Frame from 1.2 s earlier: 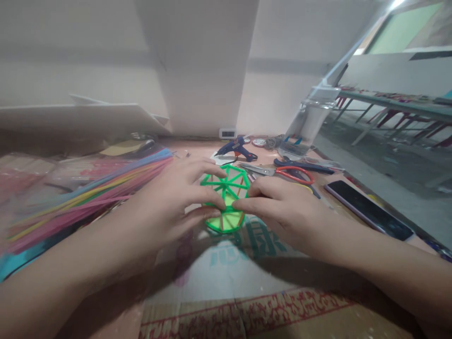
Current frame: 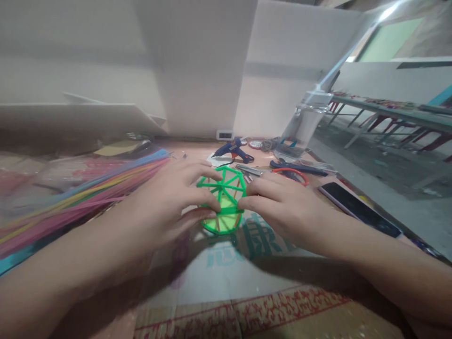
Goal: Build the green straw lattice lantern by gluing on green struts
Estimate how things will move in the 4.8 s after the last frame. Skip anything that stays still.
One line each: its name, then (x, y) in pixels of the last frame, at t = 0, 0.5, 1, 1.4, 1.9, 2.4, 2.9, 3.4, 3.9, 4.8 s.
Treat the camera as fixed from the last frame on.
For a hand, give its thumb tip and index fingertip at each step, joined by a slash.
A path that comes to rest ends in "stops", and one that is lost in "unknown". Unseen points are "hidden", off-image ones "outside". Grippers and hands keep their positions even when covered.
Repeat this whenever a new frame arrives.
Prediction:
green lattice lantern frame: (224, 201) (224, 200) (223, 200) (239, 204) (246, 222) (232, 210) (223, 209) (224, 206) (225, 209) (226, 214)
long green pipe cleaner: hidden hidden (236, 200) (247, 194) (262, 185) (281, 174) (299, 131) (277, 132) (285, 165) (243, 134)
scissors with yellow and orange handles: (277, 173) (277, 173) (277, 173) (279, 179) (280, 183) (281, 185) (292, 157) (284, 182) (288, 193) (286, 189)
left hand: (217, 206)/(221, 214) (214, 205)/(221, 212) (217, 204)/(227, 206) (257, 194)/(265, 191) (267, 189)/(267, 193) (212, 161)/(210, 167) (208, 138)/(202, 148) (210, 139)/(206, 153) (237, 161)/(226, 171) (239, 162)/(238, 174)
right hand: (252, 204)/(242, 212) (252, 205)/(242, 213) (244, 198)/(242, 204) (268, 181)/(263, 192) (278, 192)/(275, 198) (277, 179)/(270, 174) (275, 166)/(275, 151) (256, 202)/(250, 171) (261, 216)/(244, 179) (255, 212)/(250, 184)

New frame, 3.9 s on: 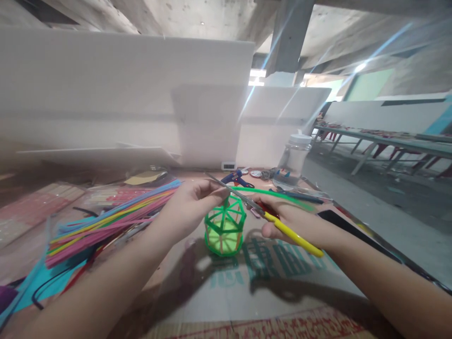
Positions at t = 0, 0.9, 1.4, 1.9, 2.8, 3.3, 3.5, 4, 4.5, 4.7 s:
long green pipe cleaner: (272, 194) (239, 171) (257, 185) (245, 189) (246, 226) stops
scissors with yellow and orange handles: (265, 214) (262, 211) hidden hidden (265, 208) (256, 204) stops
blue hot glue gun: (237, 178) (237, 178) (237, 178) (237, 178) (237, 178) (237, 178) (233, 178) (243, 168) (263, 196) (258, 212)
left hand: (232, 192)/(226, 198) (233, 192)/(234, 201) (233, 192)/(229, 206) (231, 192)/(230, 203) (228, 206)/(226, 212) (210, 198)/(203, 206) (212, 202)/(207, 209) (210, 200)/(205, 206) (217, 208)/(214, 212) (218, 211)/(213, 216)

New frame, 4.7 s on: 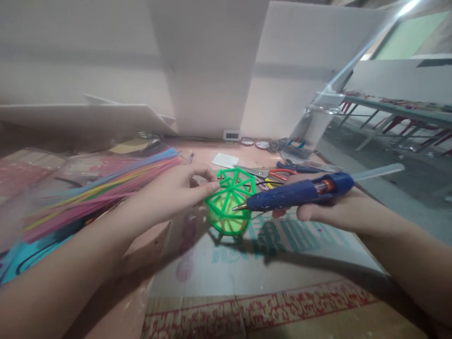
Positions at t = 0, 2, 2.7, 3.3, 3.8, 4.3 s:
green lattice lantern frame: (231, 202) (228, 185) (227, 185) (227, 186) (217, 181) (215, 179)
blue hot glue gun: (302, 192) hidden (290, 198) (291, 204) (303, 187) (284, 181)
left hand: (223, 186)/(215, 191) (221, 185)/(215, 191) (221, 184)/(214, 189) (220, 183)/(214, 188) (211, 178)/(205, 184) (208, 176)/(203, 182)

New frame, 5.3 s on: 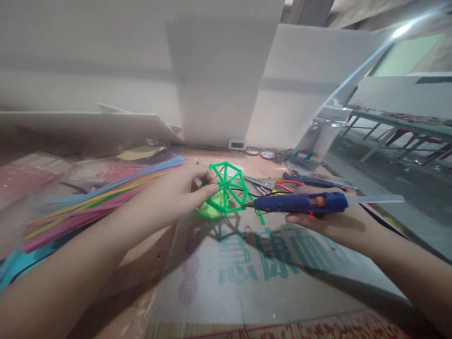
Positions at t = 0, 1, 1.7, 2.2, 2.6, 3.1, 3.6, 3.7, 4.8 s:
blue hot glue gun: (304, 203) (304, 204) (302, 206) (303, 206) (304, 206) (306, 205) (303, 206) (302, 207) (303, 218)
right hand: (280, 215)/(283, 208) (281, 212)/(290, 211) (282, 217)/(288, 215) (280, 220)/(282, 218) unknown

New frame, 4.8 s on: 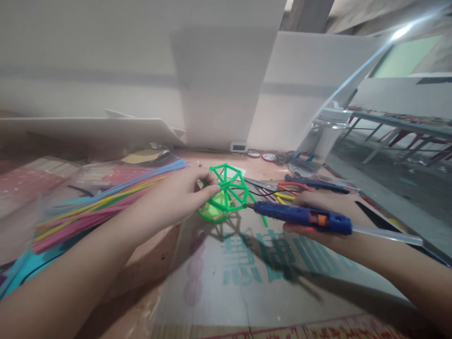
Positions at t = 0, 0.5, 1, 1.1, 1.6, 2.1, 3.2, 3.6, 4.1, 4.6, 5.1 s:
green lattice lantern frame: (224, 193) (218, 193) (238, 213) (237, 213) (237, 210) (241, 211) (234, 209) stops
blue hot glue gun: (305, 218) (262, 177) (246, 162) stops
left hand: (220, 187)/(213, 194) (218, 185)/(206, 193) (235, 197)/(218, 204) (234, 198)/(217, 204) (222, 187)/(216, 191) (241, 207)/(236, 216) (221, 213)/(227, 204) (221, 209)/(225, 208) (225, 210)/(224, 214) (224, 209)/(225, 214) (218, 205)/(221, 213)

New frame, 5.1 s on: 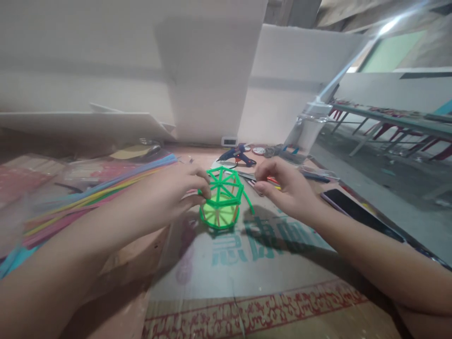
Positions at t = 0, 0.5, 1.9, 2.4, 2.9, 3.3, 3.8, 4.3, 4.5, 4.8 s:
green lattice lantern frame: (221, 199) (227, 196) stops
left hand: (206, 196)/(209, 203) (211, 185)/(217, 188) (231, 205)/(227, 208) (223, 199)/(226, 186) (227, 202)/(238, 198) (224, 208)/(235, 204) (225, 202)/(234, 194) (223, 210)/(234, 203) (224, 210)/(234, 207) (226, 202)/(231, 191)
right hand: (251, 184)/(256, 185) (234, 211)/(236, 221) stops

